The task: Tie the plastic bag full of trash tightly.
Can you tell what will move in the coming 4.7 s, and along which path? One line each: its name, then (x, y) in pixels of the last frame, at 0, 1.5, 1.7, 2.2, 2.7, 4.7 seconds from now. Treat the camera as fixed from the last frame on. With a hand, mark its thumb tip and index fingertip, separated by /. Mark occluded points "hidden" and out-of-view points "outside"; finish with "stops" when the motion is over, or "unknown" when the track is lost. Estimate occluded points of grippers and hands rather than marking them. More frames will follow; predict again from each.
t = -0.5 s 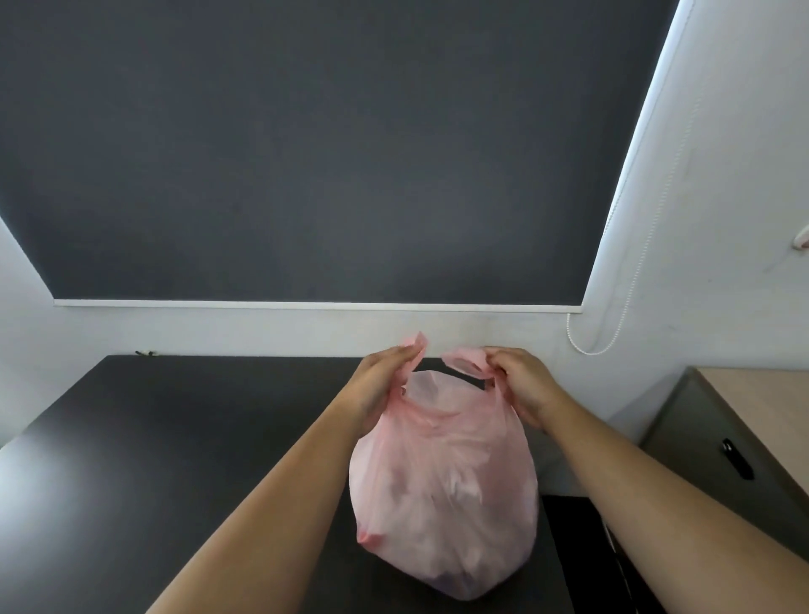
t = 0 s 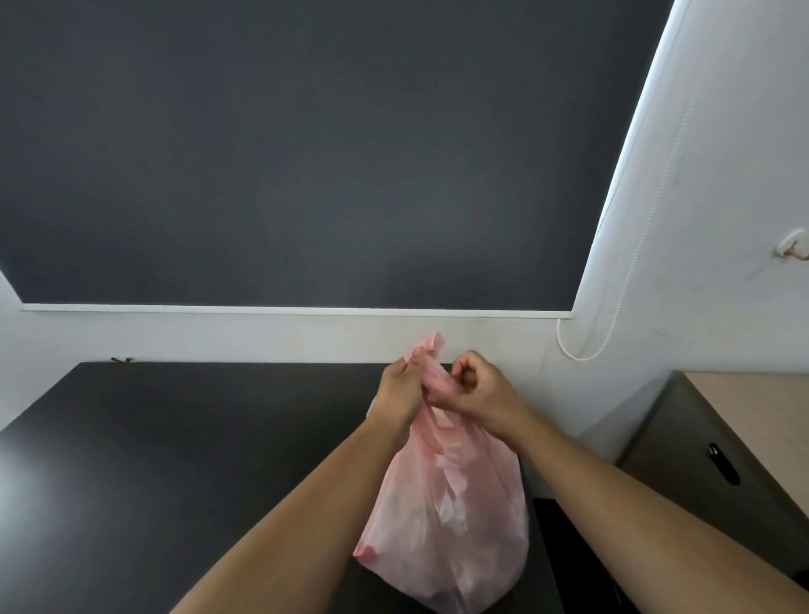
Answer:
pink plastic trash bag: (444, 496) (462, 485) (452, 485) (445, 474) (454, 456) (593, 538)
left hand: (417, 349)/(443, 358) (431, 385)/(419, 419) (378, 444)/(371, 476) (379, 378)/(379, 405) (404, 415)/(391, 421) (610, 547)/(572, 530)
right hand: (425, 394)/(450, 382) (494, 354)/(503, 371) (515, 410)/(521, 421) (495, 388)/(501, 395) (485, 349)/(486, 357) (608, 527)/(614, 536)

